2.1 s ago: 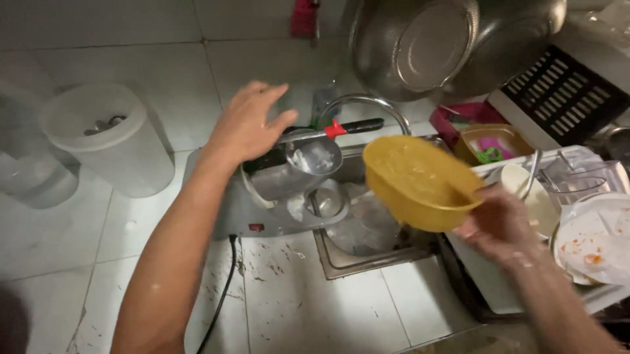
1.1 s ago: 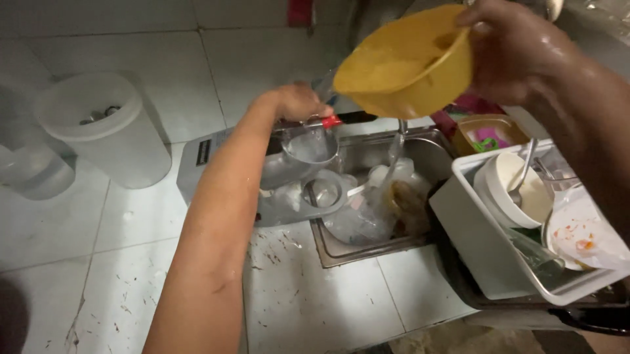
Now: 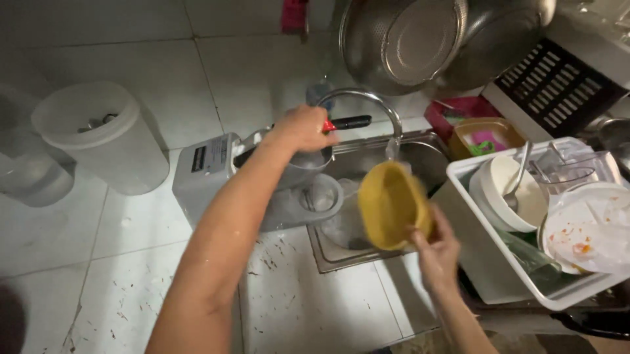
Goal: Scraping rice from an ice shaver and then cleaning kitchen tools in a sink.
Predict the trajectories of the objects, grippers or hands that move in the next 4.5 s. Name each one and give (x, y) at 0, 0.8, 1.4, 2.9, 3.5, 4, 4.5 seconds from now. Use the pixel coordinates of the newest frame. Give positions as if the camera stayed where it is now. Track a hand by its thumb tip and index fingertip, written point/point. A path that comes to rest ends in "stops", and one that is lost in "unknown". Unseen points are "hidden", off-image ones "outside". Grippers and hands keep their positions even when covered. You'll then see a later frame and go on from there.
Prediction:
yellow plastic tub: (394, 206) (389, 183) (430, 174) (309, 101) (286, 101) (383, 77) (381, 211)
left hand: (334, 143)/(321, 127) (264, 90)/(259, 100) (239, 142)/(239, 149) (261, 140)/(260, 147) (261, 136)/(258, 137) (275, 127)/(270, 136) (263, 131)/(260, 137)
right hand: (416, 226)/(434, 201) (417, 195)/(410, 196) (496, 175)/(472, 172) (333, 50)/(347, 68) (285, 66)/(297, 64) (442, 63)/(426, 62) (409, 226)/(410, 219)

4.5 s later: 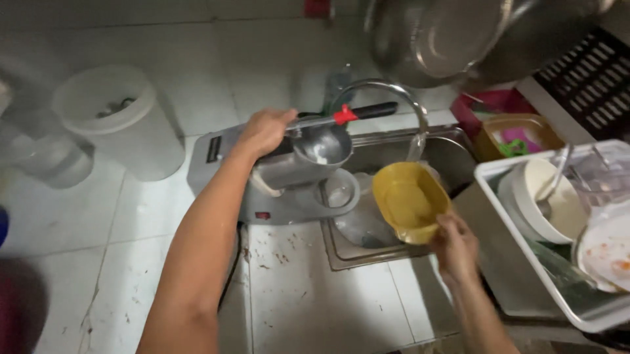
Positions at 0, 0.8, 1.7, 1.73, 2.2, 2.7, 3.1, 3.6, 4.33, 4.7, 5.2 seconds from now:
yellow plastic tub: (411, 202) (412, 183) (472, 99) (469, 92) (368, 43) (342, 27) (434, 110) (400, 175) (406, 165) stops
left hand: (297, 113)/(292, 120) (285, 104)/(288, 120) (293, 90)/(296, 110) (294, 89)/(297, 108) (313, 97)/(311, 96) (300, 97)/(300, 103) (297, 94)/(292, 105) (299, 96)/(290, 109) (298, 95)/(290, 107) stops
right hand: (441, 219)/(440, 211) (434, 201)/(428, 196) (559, 72)/(519, 77) (555, 53)/(513, 59) outside/(408, 8) (356, 0)/outside (464, 155)/(486, 128) (422, 190)/(419, 189) (429, 178)/(424, 188) (438, 179)/(429, 179) (443, 182)/(439, 188)

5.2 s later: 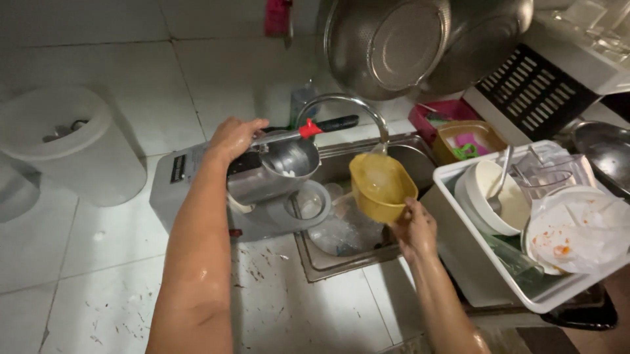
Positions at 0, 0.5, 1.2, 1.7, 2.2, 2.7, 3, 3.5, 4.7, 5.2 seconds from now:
yellow plastic tub: (382, 187) (424, 175) (400, 81) (382, 64) (413, 173) (379, 184) (381, 185) (397, 180) (345, 89) (365, 208)
ice shaver press lever with black and red handle: (303, 131) (303, 131) (303, 131) (320, 130) (296, 101) (205, 119) (207, 125) (207, 123) stops
left hand: (265, 122)/(258, 135) (264, 124)/(259, 132) (319, 122)/(314, 119) (320, 128)/(322, 139) (284, 107)/(303, 111) (197, 93)/(219, 94) (186, 102)/(215, 101) (178, 100)/(217, 100) stops
right hand: (413, 200)/(410, 206) (490, 186)/(463, 185) (444, 45)/(438, 54) (393, 64)/(405, 15) (456, 191)/(455, 181) (403, 195)/(398, 192) (405, 197)/(394, 194) (453, 177)/(430, 178) (353, 96)/(366, 39) (404, 214)/(399, 213)

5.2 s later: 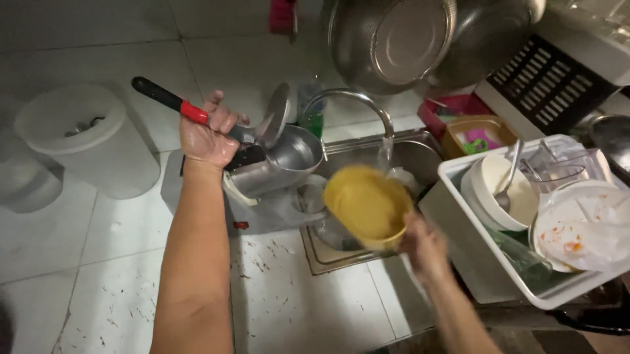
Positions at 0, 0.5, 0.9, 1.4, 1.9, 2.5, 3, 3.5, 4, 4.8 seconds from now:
yellow plastic tub: (368, 206) (389, 174) (388, 173) (380, 175) (371, 155) (329, 111) (361, 182) (375, 168) (393, 162) (423, 173)
left hand: (177, 94)/(217, 97) (175, 96)/(215, 98) (174, 95)/(215, 99) (170, 93)/(212, 95) (179, 94)/(218, 96) (179, 89)/(221, 94) (205, 96)/(228, 93) (169, 109)/(195, 108) (357, 215)/(353, 202) (322, 145)/(307, 133)
right hand: (408, 215)/(403, 213) (408, 190)/(397, 190) (410, 189)/(397, 189) (407, 189)/(399, 190) (421, 154)/(415, 156) (345, 113)/(364, 68) (406, 193)/(413, 174) (397, 176)/(394, 182) (382, 186)/(394, 170) (371, 219)/(379, 197)

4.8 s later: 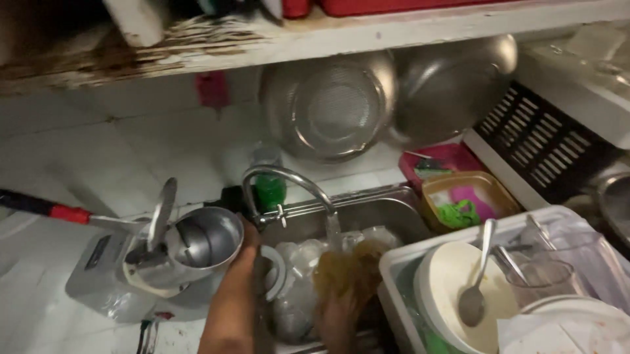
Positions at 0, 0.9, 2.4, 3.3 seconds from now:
yellow plastic tub: (341, 275) (315, 308) stops
dark cleaning cloth: (232, 200) (328, 251) (333, 244) (327, 252)
left hand: (274, 211)/(258, 198) (336, 217)/(328, 212) (322, 265)/(321, 225) (321, 237)/(327, 234)
right hand: (321, 302)/(334, 274) (352, 247)/(356, 246) (348, 226)/(351, 216) (349, 228)/(335, 229)

